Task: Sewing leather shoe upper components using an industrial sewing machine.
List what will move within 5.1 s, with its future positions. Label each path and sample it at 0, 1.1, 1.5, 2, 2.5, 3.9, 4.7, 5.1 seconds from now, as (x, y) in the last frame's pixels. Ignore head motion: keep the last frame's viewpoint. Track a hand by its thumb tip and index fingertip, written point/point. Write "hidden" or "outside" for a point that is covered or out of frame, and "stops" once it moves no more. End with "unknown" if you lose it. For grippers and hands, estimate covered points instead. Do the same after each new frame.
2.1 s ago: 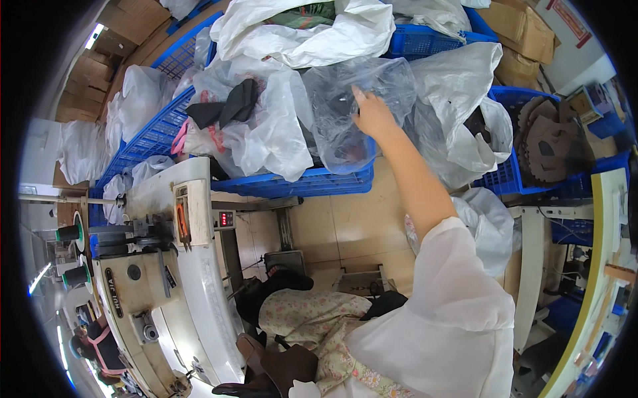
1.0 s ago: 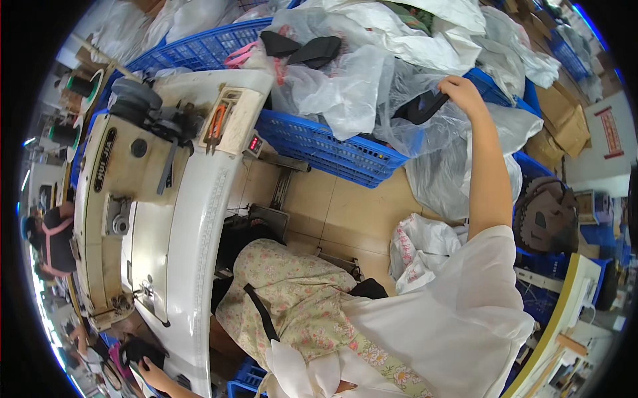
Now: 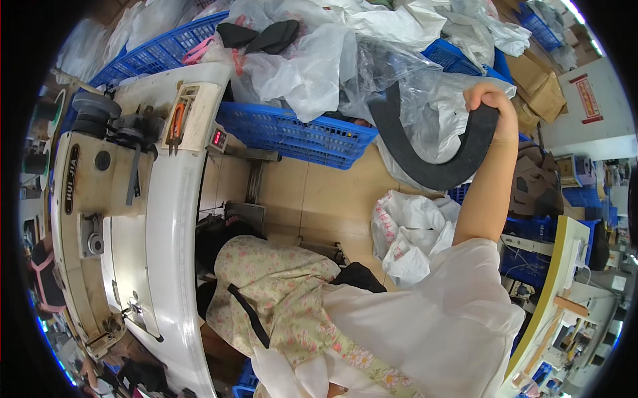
stack of black U-shaped strips: (439, 176) (231, 265) (244, 198) (205, 46) (174, 75) stops
left hand: (148, 394)/outside (217, 276)/(217, 260) (241, 262)/(220, 233) (208, 265)/(179, 229) (210, 267)/(179, 230) (185, 356)/(169, 334) (213, 373)/(198, 357) (217, 330)/(209, 313)
right hand: (483, 98)/(472, 106) (221, 186)/(205, 197) (230, 156)/(222, 145) (187, 43)/(190, 41) (158, 58)/(163, 48) outside outside outside

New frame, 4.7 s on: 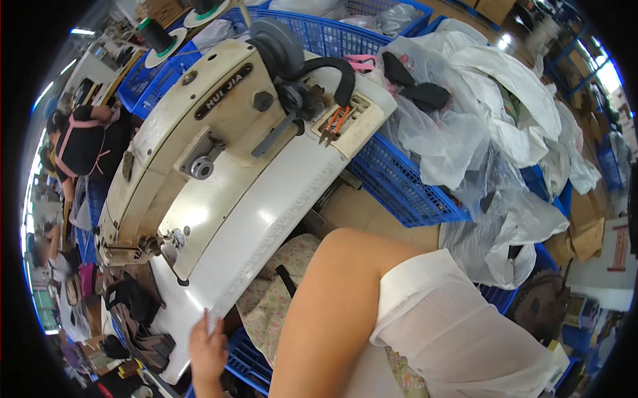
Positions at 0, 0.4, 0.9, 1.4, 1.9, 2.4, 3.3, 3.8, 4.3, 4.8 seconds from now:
single black U-shaped strip: hidden hidden hidden hidden (374, 47) (406, 109) (242, 241) (253, 342) (260, 345) (252, 341)
brown leather shoe upper with black lining: (134, 292) (134, 292) (134, 292) (134, 292) (134, 292) (134, 292) (173, 335) (208, 326) (215, 312) (229, 314)
left hand: (221, 341)/(218, 321) (261, 309)/(267, 292) (245, 299)/(243, 269) (251, 295)/(249, 266) (248, 298)/(249, 262) (185, 300)/(171, 294) (193, 362)/(188, 359) (215, 349)/(208, 344) (181, 291)/(186, 279) (190, 265)/(193, 234)
right hand: outside outside (306, 103)/(301, 101) (332, 70)/(336, 59) (370, 51)/(372, 45) (410, 114)/(412, 103) (239, 249)/(221, 224) (239, 339)/(232, 315) (242, 320)/(244, 310) (260, 321)/(253, 304)

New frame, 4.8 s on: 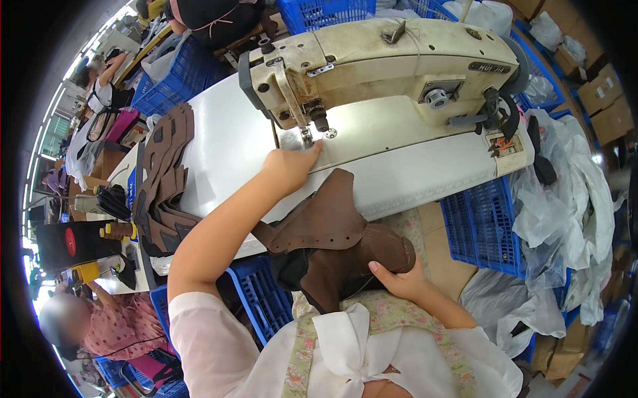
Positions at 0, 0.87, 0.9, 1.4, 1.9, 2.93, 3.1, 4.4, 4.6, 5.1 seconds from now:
single black U-shaped strip: (343, 281) (347, 264) (348, 264) (434, 186) (364, 190) (365, 215) (367, 214) (399, 197) (400, 185) (399, 196)
brown leather shoe upper with black lining: (334, 241) (309, 209) (308, 211) (304, 215) (302, 217) (305, 207) (305, 208) (317, 214) stops
left hand: (293, 168)/(318, 141) (288, 212)/(315, 163) (289, 210)/(315, 163) (295, 201)/(309, 176) (297, 202)/(311, 182) (298, 177)/(305, 156) (300, 178)/(307, 157) (309, 187)/(311, 157) stops
right hand: (372, 264)/(371, 244) (338, 223)/(341, 208) (338, 223)/(342, 209) (413, 192)/(411, 184) (353, 189)/(363, 183) (329, 171)/(328, 157) (330, 174)/(330, 160) (339, 151)/(336, 143) (338, 145)/(332, 140) (339, 154)/(336, 145)

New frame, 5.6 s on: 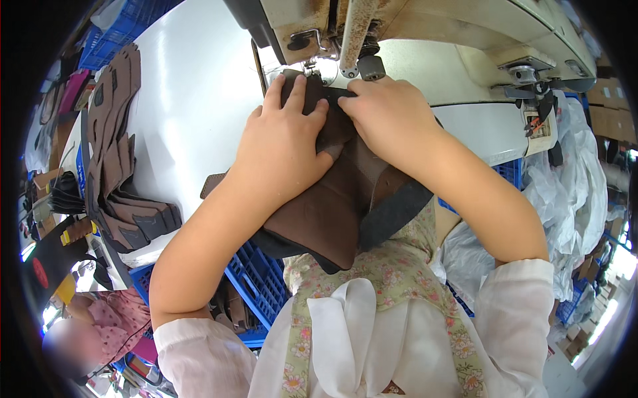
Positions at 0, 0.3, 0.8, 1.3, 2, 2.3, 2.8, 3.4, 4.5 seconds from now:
single black U-shaped strip: (411, 197) (408, 203) (409, 190) (409, 182) (418, 173) (418, 173) (416, 167) (411, 172) (391, 185)
brown leather shoe upper with black lining: (327, 189) (327, 189) (325, 180) (325, 177) (328, 178) (327, 181) (327, 173) (327, 171) (312, 172)
left hand: (315, 146)/(320, 100) (312, 149)/(320, 100) (312, 135)/(311, 93) (318, 124)/(307, 89) (323, 122)/(304, 89) (319, 121)/(305, 89) (321, 117)/(305, 85) (321, 117)/(305, 84) (310, 122)/(316, 86)
right hand: (360, 116)/(358, 111) (358, 119)/(357, 115) (351, 102)/(349, 97) (350, 90)/(339, 80) (349, 82)/(340, 72) (347, 82)/(339, 71) (345, 80)/(337, 71) (344, 78)/(333, 69) (340, 99)/(343, 92)

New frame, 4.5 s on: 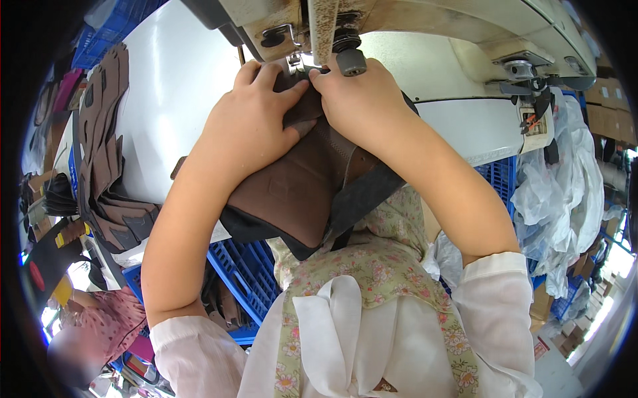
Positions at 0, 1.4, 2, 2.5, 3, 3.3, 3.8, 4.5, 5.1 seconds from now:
single black U-shaped strip: (379, 184) (382, 176) (383, 176) (383, 165) (382, 165) (378, 163) (366, 159) (364, 154) (355, 156)
brown leather shoe upper with black lining: (297, 171) (293, 169) (291, 169) (284, 163) (282, 157) (279, 152) (271, 141) (268, 144) (260, 139)
left hand: (294, 121)/(301, 83) (293, 125)/(292, 92) (297, 121)/(290, 90) (296, 116)/(286, 90) (271, 125)/(282, 94) (269, 119)/(280, 90) (259, 110)/(284, 89) (250, 107)/(283, 93) (247, 103)/(281, 89)
right hand: (326, 95)/(329, 88) (329, 98)/(319, 88) (324, 97)/(329, 96) (328, 95)/(332, 92) (329, 97)/(331, 96) (326, 93)/(332, 94) (321, 89)/(329, 88) (318, 104)/(316, 79) (317, 101)/(311, 83)

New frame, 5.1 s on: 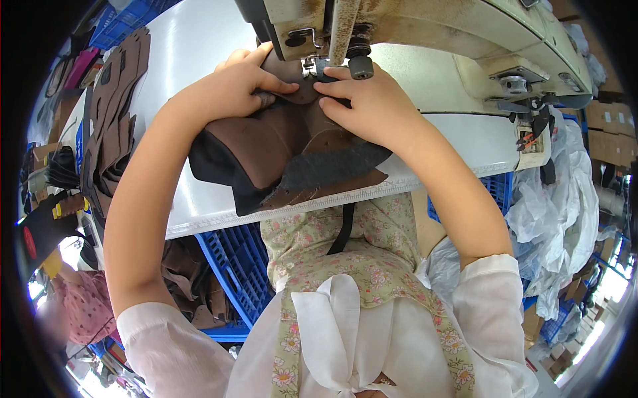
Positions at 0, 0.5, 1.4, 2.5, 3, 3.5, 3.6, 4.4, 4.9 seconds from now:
single black U-shaped strip: (357, 159) (350, 159) (340, 156) (368, 126) (364, 121) (358, 123) (357, 124) (351, 126) (352, 132)
brown leather shoe upper with black lining: (269, 134) (265, 129) (259, 123) (252, 123) (252, 115) (252, 120) (251, 121) (244, 123) (239, 121)
left hand: (261, 99)/(294, 89) (259, 93)/(288, 80) (259, 87)/(278, 76) (317, 127)/(321, 103) (340, 118)/(337, 107) (325, 116)/(329, 109) (321, 121)/(330, 115) (307, 124)/(325, 114) (317, 131)/(336, 124)
right hand: (326, 104)/(322, 87) (326, 101)/(321, 88) (322, 102)/(320, 93) (385, 112)/(351, 90) (374, 111)/(354, 93) (371, 115)/(351, 98) (370, 116)/(350, 98) (356, 117)/(338, 100) (356, 125)/(338, 102)

